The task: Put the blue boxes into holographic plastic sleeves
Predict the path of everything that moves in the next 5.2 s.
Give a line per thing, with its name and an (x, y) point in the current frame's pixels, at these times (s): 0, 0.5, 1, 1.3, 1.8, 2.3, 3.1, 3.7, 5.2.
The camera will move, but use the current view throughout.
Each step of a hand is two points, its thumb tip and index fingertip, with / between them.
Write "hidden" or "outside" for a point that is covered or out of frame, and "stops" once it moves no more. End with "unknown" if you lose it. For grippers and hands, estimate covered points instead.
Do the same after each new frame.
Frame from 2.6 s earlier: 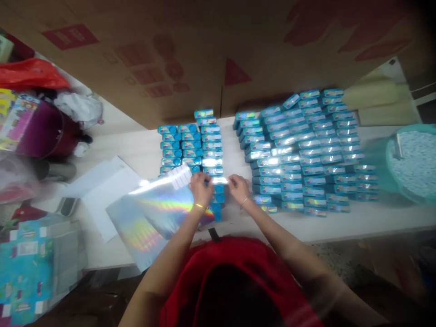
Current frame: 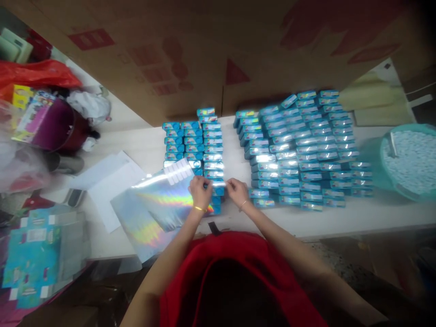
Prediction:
holographic sticker sheet: (170, 193) (170, 193) (176, 194) (177, 199) (172, 203) (168, 198) (168, 198) (174, 199) (171, 204)
holographic sticker strip: hidden hidden hidden hidden (167, 204) (213, 203) (217, 191) hidden hidden
left hand: (210, 182)/(209, 185) (208, 189)/(211, 179) (164, 176)/(165, 168) (161, 176)/(164, 175) (162, 207)/(161, 209) (205, 202)/(202, 205) (210, 193)/(209, 187) (161, 180)/(161, 171) (210, 202)/(207, 206)
right hand: (226, 182)/(226, 188) (232, 191)/(225, 180) (201, 183)/(195, 175) (178, 183)/(171, 176) (176, 183)/(172, 177) (220, 201)/(222, 207) (230, 194)/(229, 186) (195, 187)/(190, 175) (226, 202)/(227, 196)

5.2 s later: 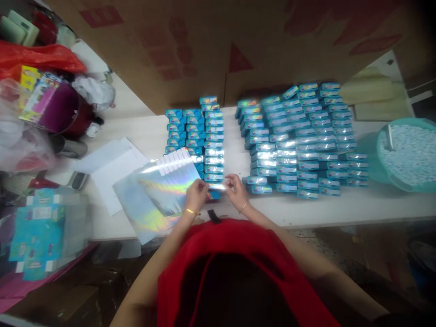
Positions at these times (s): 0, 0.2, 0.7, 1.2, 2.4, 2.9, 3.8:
holographic sticker strip: hidden hidden hidden hidden (181, 196) (215, 196) (216, 193)
left hand: (209, 185)/(207, 188) (207, 184)/(207, 187) (207, 188)/(207, 180) (191, 185)/(196, 179) (175, 202)/(172, 204) (210, 197)/(207, 200) (208, 201)/(211, 191)
right hand: (225, 185)/(226, 179) (225, 185)/(226, 178) (227, 186)/(226, 180) (224, 184)/(220, 179) (194, 188)/(190, 193) (223, 196)/(224, 201) (226, 200)/(221, 191)

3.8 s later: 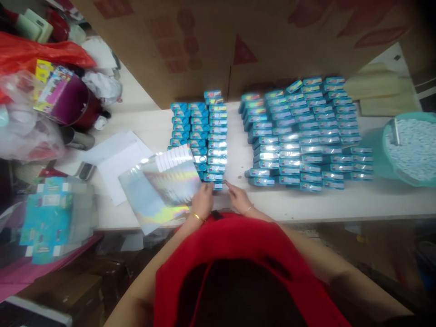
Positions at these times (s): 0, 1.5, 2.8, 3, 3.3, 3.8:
row of small blue boxes: (217, 141) (218, 140) (230, 137) (233, 140) (241, 142) (242, 139)
left hand: (210, 192)/(213, 183) (232, 180)/(238, 164) (225, 150)/(237, 135) (230, 149)/(239, 131) (238, 147)/(245, 125) (227, 117)/(227, 111)
right hand: (228, 192)/(223, 183) (214, 106)/(217, 95) (234, 124)/(237, 112) (238, 153)/(241, 146) (243, 153)/(245, 146) (239, 152)/(242, 138)

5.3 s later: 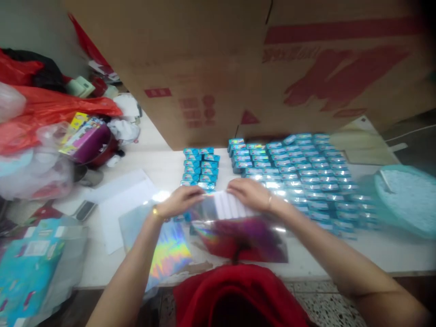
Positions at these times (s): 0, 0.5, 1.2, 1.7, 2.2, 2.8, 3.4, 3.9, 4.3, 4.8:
holographic sticker sheet: (238, 227) (271, 212) (273, 203) (272, 201) (272, 201) (272, 201) (272, 201) (272, 201) (272, 201) (274, 204)
holographic sticker strip: hidden hidden (240, 171) (205, 150) (213, 144) (212, 146) (210, 151) (208, 151) hidden hidden
left hand: (207, 199)/(208, 199) (255, 183)/(256, 181) (234, 171)/(228, 173) (202, 147)/(198, 150) (209, 141)/(204, 144) (209, 144)/(205, 146) (205, 149)/(205, 150) (205, 155)/(207, 149) (209, 155)/(211, 149) (249, 180)/(247, 177)
right hand: (227, 190)/(229, 196) (263, 180)/(263, 184) (253, 171)/(247, 170) (215, 146)/(213, 139) (221, 142)/(219, 149) (218, 144)/(218, 150) (216, 152)/(216, 155) (216, 157)/(210, 155) (241, 153)/(235, 148) (261, 179)/(255, 174)

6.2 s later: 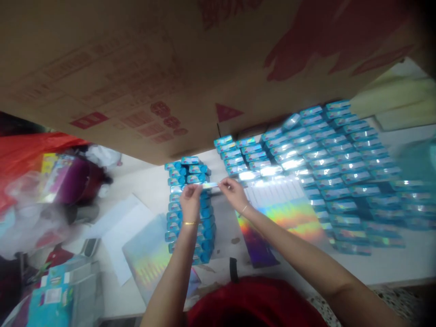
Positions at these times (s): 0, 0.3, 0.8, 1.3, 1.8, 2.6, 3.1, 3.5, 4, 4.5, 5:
holographic sticker sheet: (279, 221) (279, 221) (279, 221) (279, 221) (273, 225) (275, 221) (267, 218) (267, 218) (267, 218) (274, 225) (278, 229)
holographic sticker strip: (211, 185) (201, 168) (202, 169) (200, 167) hidden hidden hidden hidden hidden hidden hidden
holographic sticker strip: hidden hidden hidden hidden hidden (231, 207) (202, 181) (201, 177) (199, 177) hidden hidden
left hand: (201, 186)/(198, 188) (193, 169)/(192, 171) (194, 168)/(193, 168) (199, 177)/(202, 170) (236, 199)/(237, 196) (221, 209)/(216, 212) (194, 183)/(193, 185) (192, 178)/(193, 179) (193, 187)/(197, 178) (233, 200)/(236, 198) (237, 212)/(241, 209)
right hand: (219, 182)/(222, 188) (210, 168)/(211, 172) (210, 169)/(210, 170) (210, 176)/(204, 175) (243, 193)/(245, 197) (244, 191)/(236, 193) (211, 180)/(213, 184) (209, 175)/(210, 178) (210, 182)/(203, 178) (238, 193)/(237, 194) (240, 196)/(239, 197)

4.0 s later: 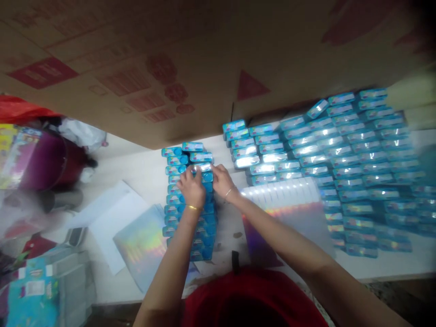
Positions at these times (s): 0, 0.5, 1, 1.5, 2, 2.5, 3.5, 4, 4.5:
holographic sticker sheet: (286, 221) (289, 227) (291, 231) (287, 230) (287, 230) (287, 230) (288, 234) outside hidden
holographic sticker strip: hidden hidden hidden (226, 209) (208, 179) (204, 179) hidden hidden hidden
left hand: (196, 179)/(201, 168) (243, 196)/(245, 193) (247, 210)/(250, 206) (217, 212)/(210, 212) (198, 180)/(198, 182) (197, 183)/(195, 176) (259, 238)/(250, 237) outside/(252, 311) unknown
right hand: (215, 174)/(207, 168) (249, 190)/(246, 189) (249, 192)/(247, 192) (241, 209)/(236, 208) (218, 176)/(218, 181) (219, 181)/(216, 172) (313, 217)/(322, 209) outside unknown

